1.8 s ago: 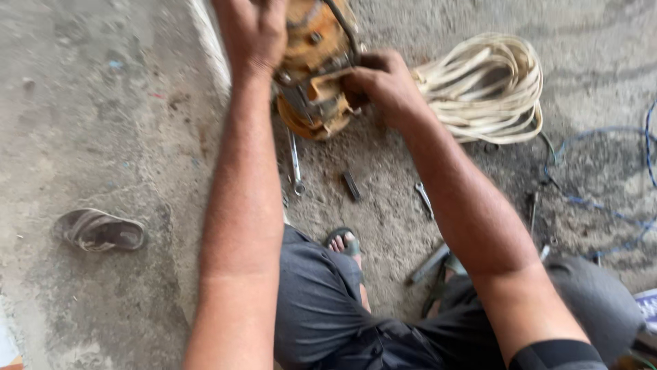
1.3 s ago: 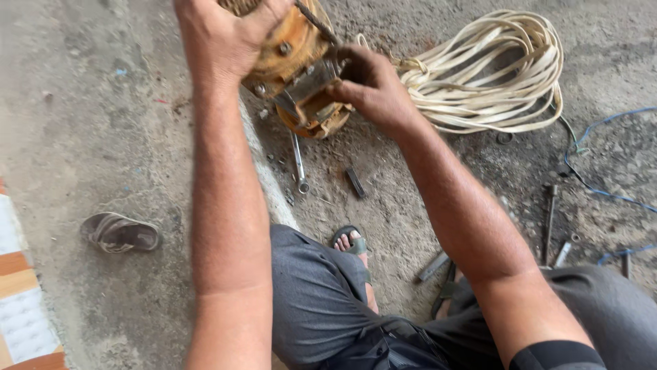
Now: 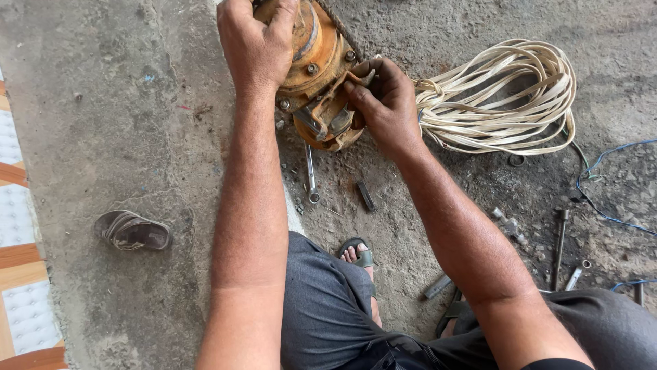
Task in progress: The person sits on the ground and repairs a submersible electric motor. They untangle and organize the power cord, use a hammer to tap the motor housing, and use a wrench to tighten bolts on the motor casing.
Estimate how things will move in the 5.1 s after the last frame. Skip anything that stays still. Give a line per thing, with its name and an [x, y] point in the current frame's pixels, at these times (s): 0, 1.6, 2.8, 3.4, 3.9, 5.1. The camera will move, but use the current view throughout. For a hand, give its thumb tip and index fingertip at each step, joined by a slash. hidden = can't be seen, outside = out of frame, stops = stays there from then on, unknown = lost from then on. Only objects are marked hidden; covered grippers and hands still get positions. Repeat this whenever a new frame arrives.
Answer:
rusty orange and steel submersible motor: [318, 77] [322, 81] hidden [328, 99] [328, 94] [324, 92]
rusty slotted metal bracket: [334, 98] [327, 97] [328, 90] [322, 82] [321, 75] [319, 74]
left hand: outside [314, 17]/[298, 1] unknown
right hand: [350, 83]/[352, 75] [340, 79]/[354, 84] [403, 132]/[405, 139] [450, 249]/[483, 254] [403, 179]/[408, 182] [344, 60]/[351, 56]

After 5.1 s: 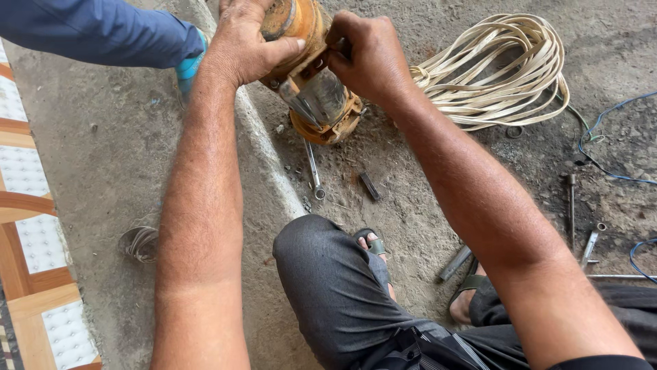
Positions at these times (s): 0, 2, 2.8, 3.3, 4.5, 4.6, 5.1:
rusty orange and steel submersible motor: [313, 80] hidden [311, 74] [309, 68] [314, 68] stops
rusty slotted metal bracket: [308, 68] hidden [319, 61] [316, 66] [321, 62] stops
metal-handled ball-peen hammer: [456, 262] [489, 227] [372, 126] [348, 96] [359, 115] [343, 103] [343, 104]
right hand: [326, 45]/[332, 40] [476, 218]/[506, 223] [367, 129]/[371, 138] [346, 111]/[339, 119] [354, 121]/[338, 119] [343, 109]/[333, 115] [348, 111]/[334, 122]

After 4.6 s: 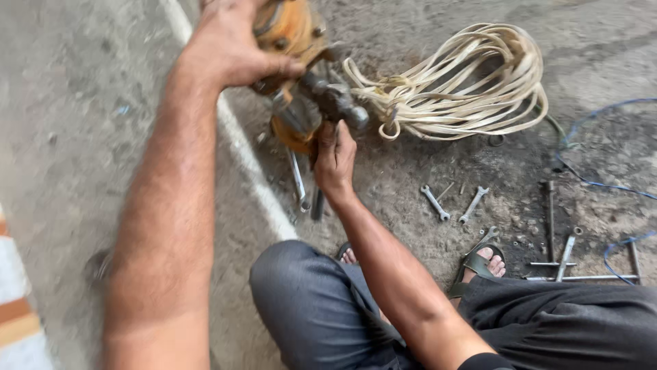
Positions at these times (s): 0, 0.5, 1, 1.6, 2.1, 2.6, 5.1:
rusty orange and steel submersible motor: [296, 82] [298, 80] [297, 80] [299, 86] [301, 83] [296, 78] [294, 96]
rusty slotted metal bracket: [306, 72] [306, 67] [305, 67] [304, 65] [307, 62] [301, 62] [276, 114]
metal-handled ball-peen hammer: [333, 125] [332, 126] [333, 130] [361, 140] [366, 148] [340, 124] [505, 223]
left hand: [302, 75]/outside [301, 72]/outside [301, 69]/outside [303, 71]/[269, 13] [301, 71]/[270, 7] [302, 78]/outside [298, 25]/[277, 23]
right hand: [330, 127]/[319, 132] [336, 130]/[321, 139] [338, 128]/[321, 140] [364, 141]/[336, 143] [365, 143]/[335, 144] [354, 125]/[326, 135] [446, 187]/[462, 173]

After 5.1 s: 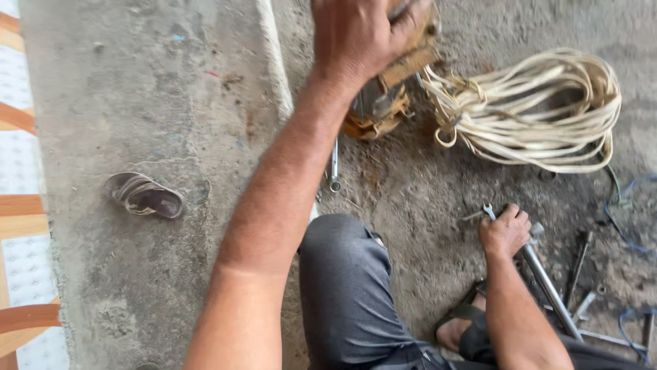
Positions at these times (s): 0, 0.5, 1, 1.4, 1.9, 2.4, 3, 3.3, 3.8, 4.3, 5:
rusty orange and steel submersible motor: [382, 77] [380, 76] [378, 79] [375, 81] [384, 84] [393, 87] [411, 113] [417, 133] [419, 152] [430, 156] [432, 169]
metal-handled ball-peen hammer: [534, 262] [593, 322] stops
left hand: [418, 2]/outside [412, 18]/outside [411, 21]/outside [403, 36]/outside [411, 36]/outside [420, 41]/outside [434, 133]/[440, 37] [464, 164]/[478, 95] [515, 205]/[545, 179] [533, 230]/[579, 225] [525, 270]/[577, 265]
right hand: [484, 210]/[506, 201] [394, 135]/[375, 109] [404, 102]/[391, 103] [396, 113]/[384, 86] [411, 138]/[383, 117] [417, 145]/[412, 131] [432, 106]/[465, 66] [478, 120]/[466, 131] [567, 197]/[512, 206] [526, 209]/[527, 210] [531, 248]/[531, 246]

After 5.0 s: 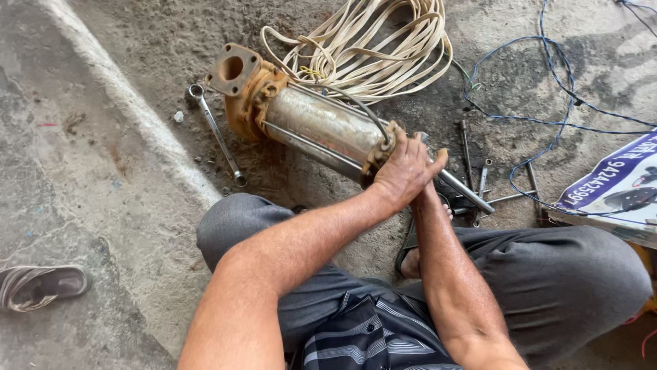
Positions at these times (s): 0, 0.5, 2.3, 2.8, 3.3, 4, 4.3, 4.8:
rusty orange and steel submersible motor: [313, 123] [312, 143] [316, 149] stops
short dark rope: [364, 110] hidden [387, 179] [378, 152] [353, 138] [323, 123] [313, 121] [296, 115]
left hand: [417, 173]/[447, 149] [401, 201]/[411, 180] unknown
right hand: [418, 153]/[420, 152] [414, 158]/[389, 158] [401, 168]/[396, 157] [408, 85]/[409, 96] unknown

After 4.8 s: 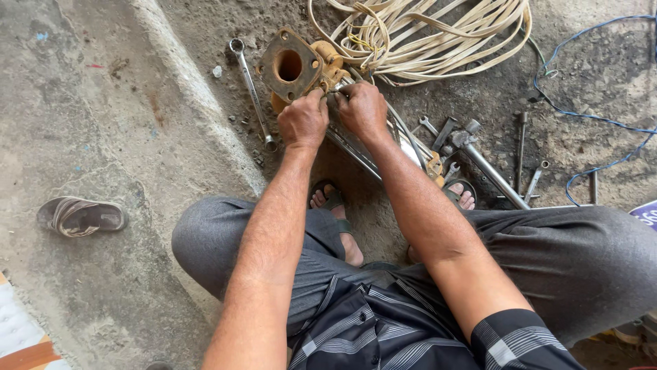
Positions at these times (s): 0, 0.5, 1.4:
short dark rope: [335, 94] [328, 99] [347, 133]
left hand: [324, 99]/[320, 95] [316, 98]/[318, 83] [354, 148]/[349, 147]
right hand: [335, 95]/[339, 90] [327, 97]/[328, 90] [348, 124]/[340, 118]

